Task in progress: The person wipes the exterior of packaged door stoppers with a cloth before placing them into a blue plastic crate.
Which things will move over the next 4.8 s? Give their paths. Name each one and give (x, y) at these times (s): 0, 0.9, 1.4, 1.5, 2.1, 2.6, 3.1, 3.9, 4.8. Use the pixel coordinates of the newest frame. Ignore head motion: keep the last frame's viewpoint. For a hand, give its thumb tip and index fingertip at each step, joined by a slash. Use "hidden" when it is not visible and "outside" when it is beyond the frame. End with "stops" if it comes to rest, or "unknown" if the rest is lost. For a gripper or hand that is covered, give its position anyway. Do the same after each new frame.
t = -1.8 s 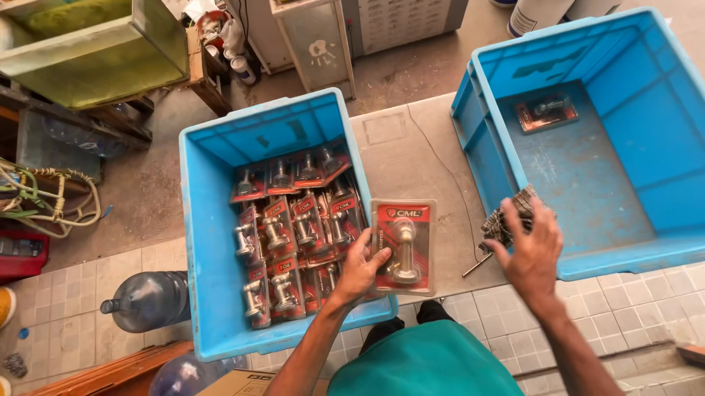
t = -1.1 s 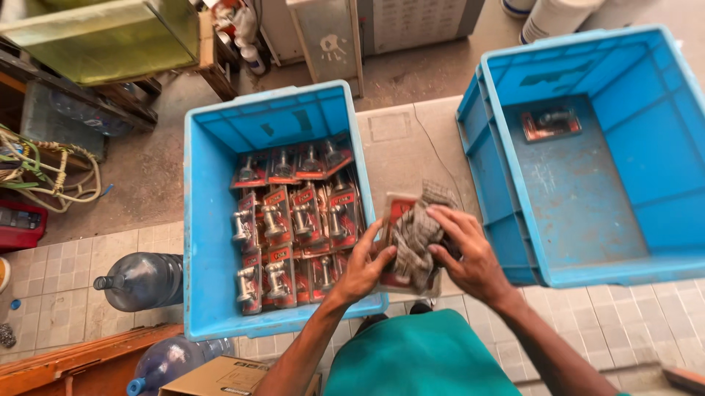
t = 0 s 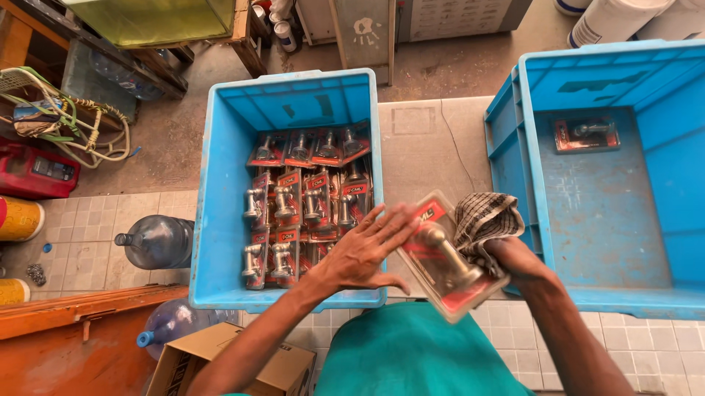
checkered cloth: (485, 223) (397, 212) (411, 223) (406, 235) (400, 227) (408, 217) (423, 243) (494, 222) (447, 211)
red packaged door stopper: (446, 255) (413, 259) (424, 256) (410, 236) (414, 241) (414, 241) (397, 213) (405, 210) (419, 227)
left hand: (410, 295)/(422, 223) (388, 236)/(391, 231) (385, 235)/(390, 223) (386, 236)/(392, 212) (392, 231)/(394, 214) (393, 222)/(395, 215) (378, 210)/(381, 196) (365, 203)/(370, 191) (385, 212)/(388, 197)
right hand: (474, 244)/(466, 244) (424, 235)/(413, 223) (435, 244)/(428, 232) (413, 254)/(409, 236) (402, 243)/(409, 208) (410, 240)/(418, 210) (440, 243)/(428, 247) (490, 207)/(486, 202) (441, 206)/(420, 202)

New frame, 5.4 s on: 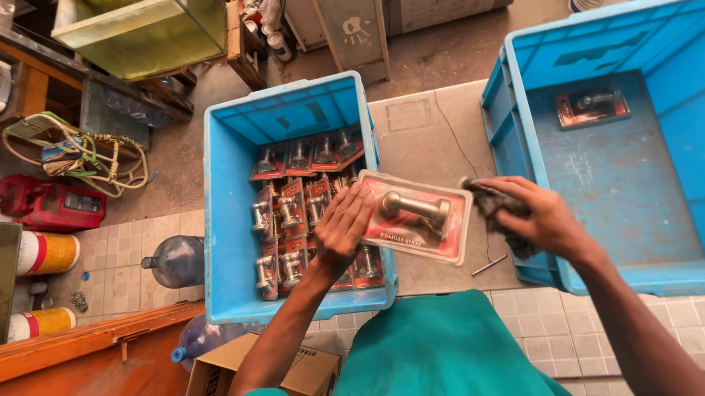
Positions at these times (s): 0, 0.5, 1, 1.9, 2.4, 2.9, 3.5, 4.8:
checkered cloth: (501, 215) (493, 252) (539, 210) (418, 201) (442, 183) (442, 213) (441, 199) (495, 261)
red packaged door stopper: (413, 217) (430, 202) (403, 220) (401, 226) (397, 216) (390, 217) (411, 227) (431, 224)
left hand: (369, 212)/(373, 198) (405, 255)/(394, 197) (378, 223)/(386, 217) (389, 235)/(395, 228) (385, 225)/(388, 218) (373, 227)/(379, 222) (391, 235)/(396, 229) (409, 283)/(410, 216)
right hand: (500, 217)/(479, 183) (478, 208)/(465, 201) (551, 167)/(539, 174) (404, 229)/(413, 226) (432, 188)/(440, 194) (436, 237)/(399, 234) (459, 209)/(434, 197) (473, 213)/(465, 211)

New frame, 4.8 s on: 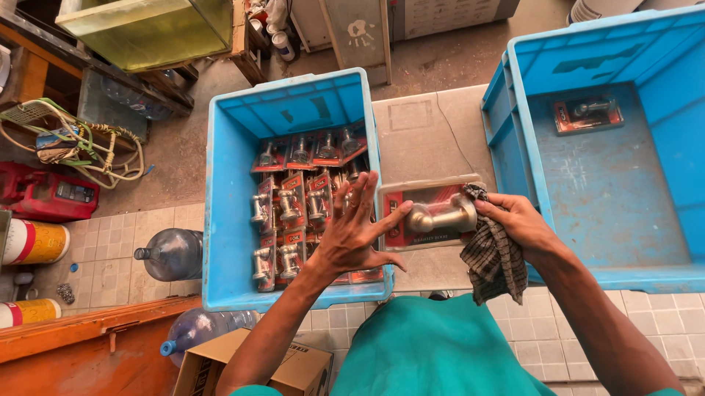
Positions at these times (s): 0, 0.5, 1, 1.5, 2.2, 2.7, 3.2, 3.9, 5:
checkered cloth: (492, 255) (519, 257) (451, 211) (581, 205) (541, 216) (541, 216) (541, 216) (550, 226) (544, 221)
red packaged door stopper: (432, 215) (422, 233) (430, 237) (409, 232) (380, 244) (344, 256) (346, 262) (324, 254) (324, 254)
red packaged door stopper: (587, 113) (587, 113) (587, 113) (587, 113) (587, 113) (587, 113) (587, 113) (587, 113) (585, 146)
left hand: (409, 271)/(413, 204) (388, 229)/(400, 216) (398, 234)/(412, 223) (381, 231)/(390, 219) (334, 223)/(345, 209) (333, 243)/(336, 231) (345, 263)/(349, 255) (534, 203)/(556, 194) (554, 168)/(571, 132)
right hand: (472, 207)/(464, 205) (495, 230)/(490, 217) (426, 220)/(421, 215) (527, 204)/(520, 198) (402, 239)/(396, 237) (361, 274)/(362, 255) (352, 280)/(357, 269) (587, 204)/(583, 201) (602, 164)/(600, 161)

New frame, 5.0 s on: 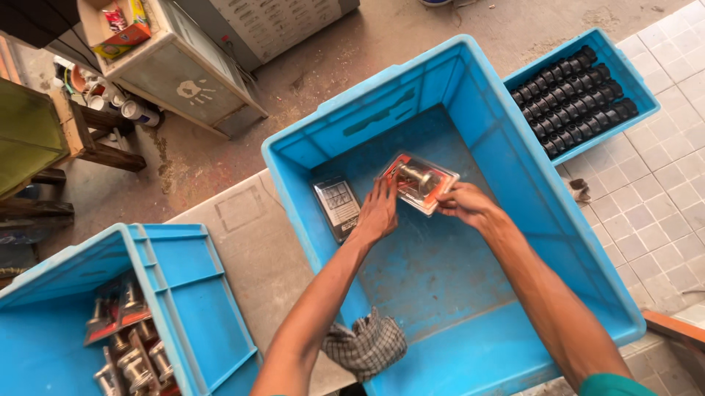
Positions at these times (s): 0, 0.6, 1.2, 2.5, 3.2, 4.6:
checkered cloth: (366, 344) (366, 344) (366, 344) outside outside outside
red packaged door stopper: (418, 181) (312, 340) outside outside outside outside
left hand: (395, 216)/(394, 177) (249, 365)/(265, 341) outside outside outside outside
right hand: (437, 198)/(439, 189) (329, 394)/(334, 346) outside/(251, 395) outside outside outside

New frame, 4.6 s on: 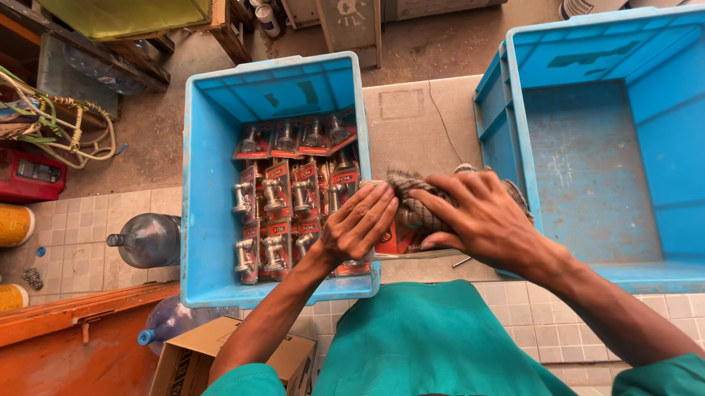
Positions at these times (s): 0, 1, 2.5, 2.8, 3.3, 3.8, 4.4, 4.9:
checkered cloth: (430, 200) (473, 200) (471, 226) (498, 186) (494, 277) (538, 201) (464, 206) (433, 183)
red packaged door stopper: (413, 223) (401, 200) (415, 209) (429, 216) (429, 215) (419, 215) (426, 231) (416, 224)
left hand: (389, 218)/(398, 203) (375, 203)/(376, 189) (379, 208)/(386, 194) (387, 210)/(396, 199) (401, 269)/(414, 202) (381, 214)/(391, 204) (394, 235)/(403, 223) (395, 227)/(405, 215)
right hand: (420, 245)/(416, 192) (472, 217)/(455, 206) (455, 221)/(472, 223) (472, 216)/(465, 200) (458, 218)/(465, 232) (577, 153)/(555, 163) (439, 221)/(455, 207) (392, 206)/(413, 195)

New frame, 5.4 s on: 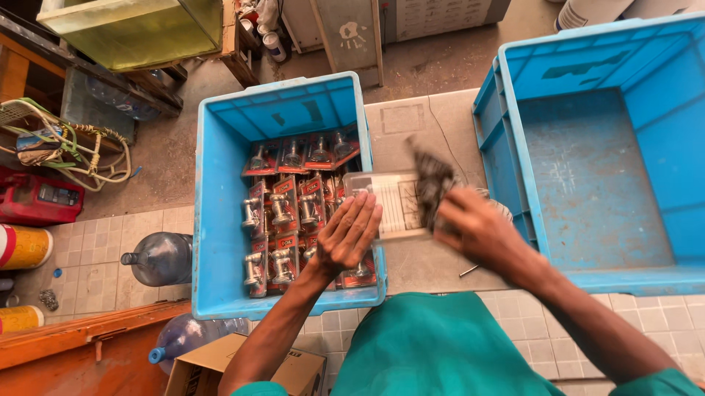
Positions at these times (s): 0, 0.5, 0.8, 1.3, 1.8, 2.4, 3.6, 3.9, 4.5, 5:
checkered cloth: (437, 187) (449, 188) (441, 191) (449, 196) (520, 207) (530, 224) (530, 224) (530, 224) (530, 224) (539, 231)
red packaged door stopper: (394, 206) (408, 218) (407, 218) (399, 211) (434, 220) (434, 230) (354, 259) (359, 259) (348, 249) (348, 249)
left hand: (373, 217)/(382, 209) (382, 224)/(391, 215) (378, 221)/(386, 215) (382, 222)/(390, 210) (404, 226)/(412, 218) (411, 227)/(413, 214) (347, 271)/(346, 231) (351, 270)/(350, 235) (351, 241)/(352, 228) (519, 199)/(533, 188)
right hand: (434, 234)/(440, 216) (429, 207)/(428, 199) (441, 211)/(443, 197) (422, 230)/(427, 232) (552, 226)/(540, 212) (458, 240)/(444, 231) (370, 280)/(382, 255) (381, 269)/(392, 260) (354, 264)/(361, 272) (572, 202)/(567, 208)

